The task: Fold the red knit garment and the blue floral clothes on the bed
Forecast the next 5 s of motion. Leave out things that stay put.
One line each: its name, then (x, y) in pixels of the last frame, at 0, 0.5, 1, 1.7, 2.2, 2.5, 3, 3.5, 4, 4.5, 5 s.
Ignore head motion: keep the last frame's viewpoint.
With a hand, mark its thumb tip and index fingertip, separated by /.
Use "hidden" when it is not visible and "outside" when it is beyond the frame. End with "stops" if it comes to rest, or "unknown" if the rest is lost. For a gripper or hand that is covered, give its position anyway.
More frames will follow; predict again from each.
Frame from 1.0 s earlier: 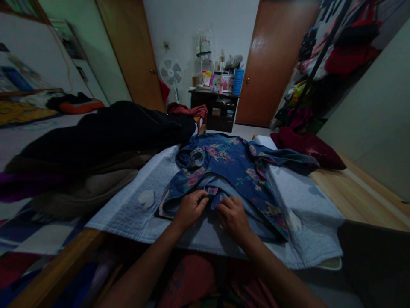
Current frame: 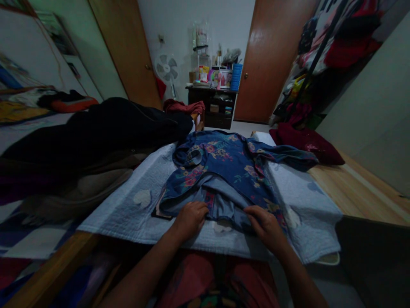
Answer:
blue floral shirt: (224, 166) (224, 166) (226, 169) (225, 172) (226, 175) (226, 175) (227, 176) (226, 176) (225, 176) stops
left hand: (204, 216)/(209, 215) (211, 213)/(213, 216) (207, 209)/(213, 209) (211, 222)/(216, 222) (189, 207)/(193, 196) (165, 202)/(163, 190) (170, 198)/(163, 182) (159, 190)/(164, 181) (153, 193)/(157, 184) (206, 222)/(205, 216) (216, 224)/(221, 224)
right hand: (250, 215)/(244, 212) (279, 228)/(273, 217) (297, 220)/(287, 213) (297, 227)/(289, 222) (241, 213)/(236, 205) (240, 217)/(235, 217) (239, 218)/(235, 219) (239, 213)/(234, 216) (235, 221)/(230, 209) (236, 228)/(230, 221) (244, 225)/(242, 229)

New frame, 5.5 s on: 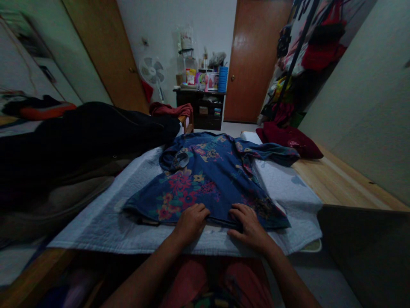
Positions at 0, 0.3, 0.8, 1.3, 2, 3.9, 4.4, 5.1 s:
left hand: (203, 220)/(210, 217) (201, 214)/(205, 210) (197, 218)/(202, 212) (199, 216)/(202, 216) (197, 220)/(202, 220) (219, 176)/(216, 168) (220, 178)/(216, 169) (220, 180)/(217, 170)
right hand: (230, 231)/(229, 213) (240, 221)/(231, 213) (249, 221)/(237, 213) (251, 216)/(242, 215) (254, 219)/(244, 218) unknown

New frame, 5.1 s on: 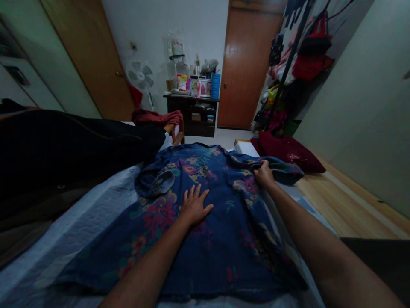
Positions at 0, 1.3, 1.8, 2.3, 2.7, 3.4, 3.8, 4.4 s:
blue floral shirt: (208, 198) (202, 198) (202, 200) (202, 200) (203, 202) (203, 205) stops
left hand: (212, 206)/(208, 191) (232, 248)/(232, 247) (237, 267)/(239, 253) (233, 262)/(233, 263) (234, 261)/(234, 265) (228, 299)/(231, 277) (220, 285)/(223, 286) (217, 299)/(219, 302)
right hand: (255, 170)/(259, 162) (255, 190)/(256, 191) (256, 197)/(257, 197) (259, 193)/(258, 194) (260, 202)/(262, 201) (266, 214)/(267, 210) (265, 217)/(270, 216) (265, 207)/(270, 218)

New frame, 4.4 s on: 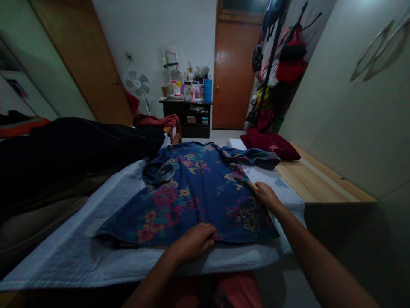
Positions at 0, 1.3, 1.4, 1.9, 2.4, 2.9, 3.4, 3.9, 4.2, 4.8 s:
left hand: (211, 243)/(212, 244) (205, 248)/(210, 247) (204, 247)/(209, 247) (204, 248)/(209, 248) (165, 227)/(169, 216) (115, 234)/(130, 217) (148, 223)/(154, 216) (113, 216)/(117, 205) (179, 236)/(183, 224) (186, 242)/(185, 240)
right hand: (248, 184)/(252, 193) (252, 190)/(251, 192) (254, 191)/(252, 193) (250, 194)/(252, 192) (230, 198)/(228, 190) (208, 213)/(208, 201) (209, 213)/(209, 202) (209, 213)/(209, 202) (209, 215)/(208, 203) (232, 177)/(239, 175)

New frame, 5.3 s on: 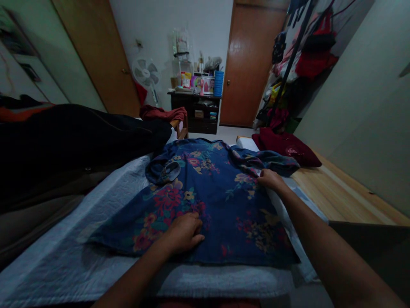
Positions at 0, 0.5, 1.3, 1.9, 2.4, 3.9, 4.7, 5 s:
left hand: (202, 236)/(197, 235) (211, 208)/(211, 193) (211, 218)/(213, 201) (192, 266)/(198, 246) (191, 257)/(199, 249) (190, 258)/(197, 256) (232, 257)/(239, 259) (233, 252)/(241, 257)

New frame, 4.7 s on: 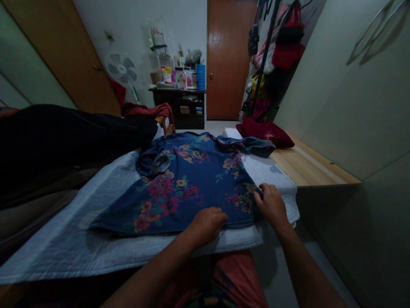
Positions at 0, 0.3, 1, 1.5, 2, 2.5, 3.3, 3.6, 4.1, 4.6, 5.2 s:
left hand: (220, 222)/(227, 223) (221, 219)/(229, 222) (208, 189)/(209, 180) (206, 172)/(204, 164) (201, 160)/(201, 158) (199, 156)/(199, 154) (203, 157)/(202, 152) unknown
right hand: (255, 191)/(257, 189) (259, 191)/(258, 193) (237, 155)/(241, 156) (231, 153)/(231, 152) (208, 159)/(211, 154) (209, 158)/(211, 155) (216, 138)/(220, 136) (222, 136)/(222, 135) (221, 131)/(225, 131) (219, 135)/(221, 134) (218, 133)/(219, 134)

